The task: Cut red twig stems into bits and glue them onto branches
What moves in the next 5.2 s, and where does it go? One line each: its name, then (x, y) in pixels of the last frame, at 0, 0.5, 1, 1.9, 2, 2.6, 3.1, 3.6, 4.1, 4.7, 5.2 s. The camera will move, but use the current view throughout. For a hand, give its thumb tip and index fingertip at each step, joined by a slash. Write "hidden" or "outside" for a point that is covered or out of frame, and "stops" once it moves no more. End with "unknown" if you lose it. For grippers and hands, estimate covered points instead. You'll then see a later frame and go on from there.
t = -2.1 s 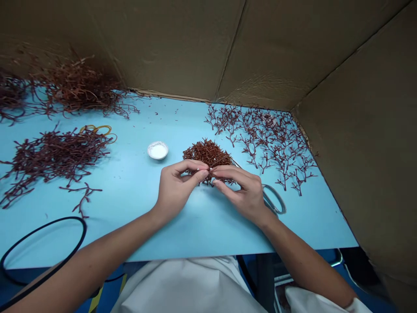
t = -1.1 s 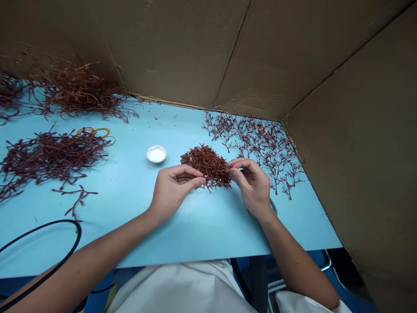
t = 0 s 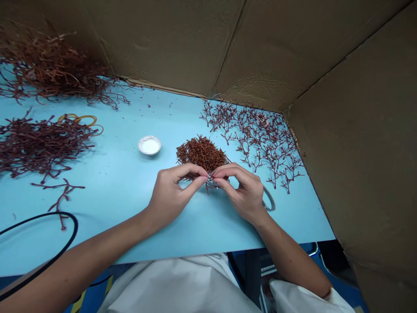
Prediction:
small forked red branch: (209, 182) (208, 183) (209, 183) (207, 181) (208, 181) (203, 172) (198, 170) (195, 170) (197, 170) (198, 172) (200, 179)
left hand: (206, 177)/(208, 178) (206, 177)/(208, 181) (205, 179)/(208, 180) (204, 179)/(205, 184) (205, 181)/(206, 184) (202, 167)/(199, 169) (201, 163)/(194, 166) (200, 164)/(187, 161) (205, 173)/(195, 162) (206, 174)/(200, 163) (204, 181)/(203, 170)
right hand: (213, 178)/(214, 181) (211, 180)/(212, 183) (210, 181)/(209, 182) (210, 180)/(210, 182) (210, 181)/(211, 183) (230, 164)/(226, 163) (212, 179)/(209, 179) (217, 171)/(215, 172) (227, 163)/(224, 165) (226, 168)/(223, 173) (216, 177)/(213, 179)

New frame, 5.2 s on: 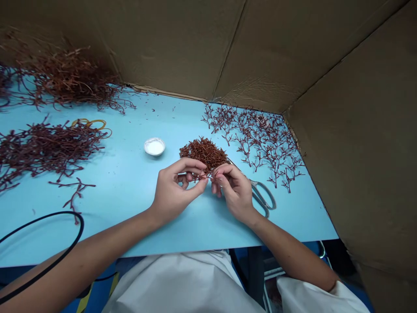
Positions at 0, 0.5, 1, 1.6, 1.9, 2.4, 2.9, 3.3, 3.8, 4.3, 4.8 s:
small forked red branch: (203, 177) (203, 176) (204, 177) (203, 180) (200, 183) (203, 178) (206, 178) (207, 187) (205, 187) (201, 184) (200, 180)
left hand: (206, 179)/(205, 169) (206, 179)/(205, 169) (208, 177)/(206, 173) (205, 179)/(203, 178) (206, 179)/(204, 182) (205, 176)/(203, 175) (208, 183)/(209, 172) (209, 173)/(211, 169) (215, 180)/(207, 178) (207, 175)/(203, 175) (204, 171)/(201, 173)
right hand: (217, 175)/(214, 177) (216, 176)/(214, 178) (214, 179)/(214, 180) (211, 179)/(211, 182) (211, 178)/(210, 183) (211, 181)/(208, 178) (212, 179)/(213, 175) (214, 181)/(213, 181) (210, 184)/(213, 177) (211, 173)/(208, 171) (220, 166)/(216, 164)

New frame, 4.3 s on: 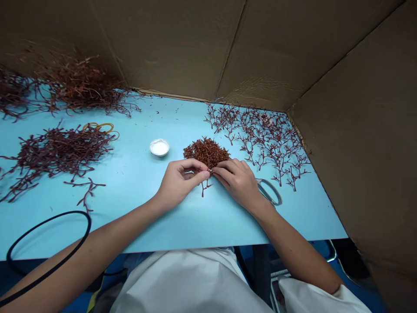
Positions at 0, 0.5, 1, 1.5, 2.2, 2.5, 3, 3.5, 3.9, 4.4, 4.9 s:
small forked red branch: (205, 183) (203, 179) (203, 178) (204, 180) (209, 180) (210, 181) (212, 181) (219, 176) (241, 115) (244, 119) hidden
left hand: (211, 174)/(207, 174) (207, 170)/(205, 172) (207, 170)/(204, 172) (208, 171)/(205, 172) (209, 180)/(211, 184) (208, 180)/(213, 185) (209, 180)/(215, 184) (213, 174)/(219, 176) (236, 113)/(238, 114) (244, 116)/(242, 118) (156, 104)/(161, 112)
right hand: (215, 172)/(212, 170) (223, 165)/(219, 163) (224, 164)/(222, 169) (225, 164)/(222, 173) (215, 178)/(219, 187) (214, 179)/(219, 188) (212, 179)/(214, 188) (234, 174)/(225, 183) (262, 152)/(251, 159) (253, 156)/(247, 156) (241, 166)/(239, 177)

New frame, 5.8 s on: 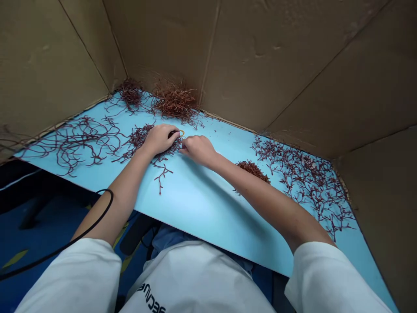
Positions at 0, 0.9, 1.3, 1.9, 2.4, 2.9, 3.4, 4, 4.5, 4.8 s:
long thin red branch: hidden (224, 161) (231, 174) (229, 179) (226, 176) (225, 176) (229, 176) (221, 172) (228, 172) (228, 169)
gray-handled scissors: (295, 209) (295, 209) (295, 209) (295, 209) (295, 209) (295, 209) (295, 209) (290, 214) (288, 215) (313, 227)
left hand: (179, 133)/(180, 134) (211, 150)/(215, 149) (226, 171)/(227, 169) (225, 173)/(229, 173) (234, 187)/(232, 181) (236, 187)/(230, 181) (230, 181)/(229, 180) (230, 177)/(217, 176) (231, 177)/(223, 177) (233, 177)/(224, 177)
right hand: (181, 149)/(185, 149) (239, 172)/(237, 177) (241, 182)/(239, 187) (237, 184)/(235, 189) (234, 183)/(232, 188) (232, 184)/(230, 188) (237, 182)/(236, 185) (298, 225)/(294, 217) (294, 224)/(295, 223) (309, 231)/(316, 236)

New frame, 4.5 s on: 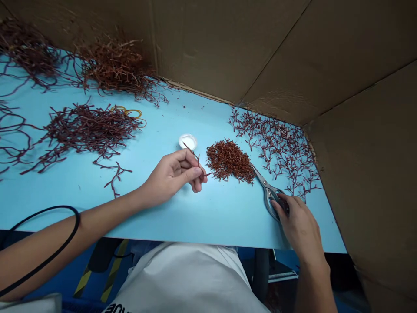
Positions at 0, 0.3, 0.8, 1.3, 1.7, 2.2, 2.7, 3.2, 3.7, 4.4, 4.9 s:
long thin red branch: (198, 163) (198, 159) (203, 177) (203, 180) (198, 166) (198, 166) (200, 170) (199, 170) (200, 167) (210, 199) (210, 200)
gray-handled scissors: (268, 190) (292, 199) (250, 200) (239, 204) (228, 205) (226, 205) (227, 207) (228, 208) (249, 208) (260, 211) (258, 208)
left hand: (204, 169)/(194, 170) (205, 169)/(195, 169) (211, 183)/(199, 181) (210, 186)/(198, 183) (207, 176)/(198, 177) (206, 178)/(199, 175) (208, 180)/(200, 177) (208, 180)/(199, 179) (207, 179)/(195, 176) (208, 203)/(208, 202) (207, 206)/(209, 204)
right hand: (274, 199)/(274, 196) (288, 205)/(293, 204) (242, 205)/(254, 200) (236, 208)/(244, 204) (224, 210)/(234, 206) (224, 212)/(231, 211) (227, 213)/(236, 218) (228, 213)/(237, 218) (237, 213)/(250, 212) (255, 212)/(266, 205) (259, 218)/(268, 209)

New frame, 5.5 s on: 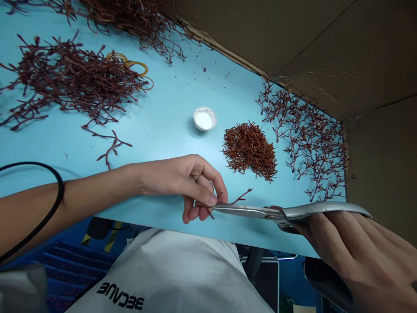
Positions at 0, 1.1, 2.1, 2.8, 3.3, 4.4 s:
left hand: (224, 215)/(225, 207) (222, 212)/(222, 208) (224, 209)/(223, 205) (227, 206)/(223, 202) (226, 201)/(223, 199) (225, 204)/(220, 202)
right hand: (298, 247)/(297, 219) (296, 234)/(295, 216) (294, 221)/(299, 218) (311, 243)/(299, 217) (296, 218)/(304, 216) (295, 259)/(291, 216)

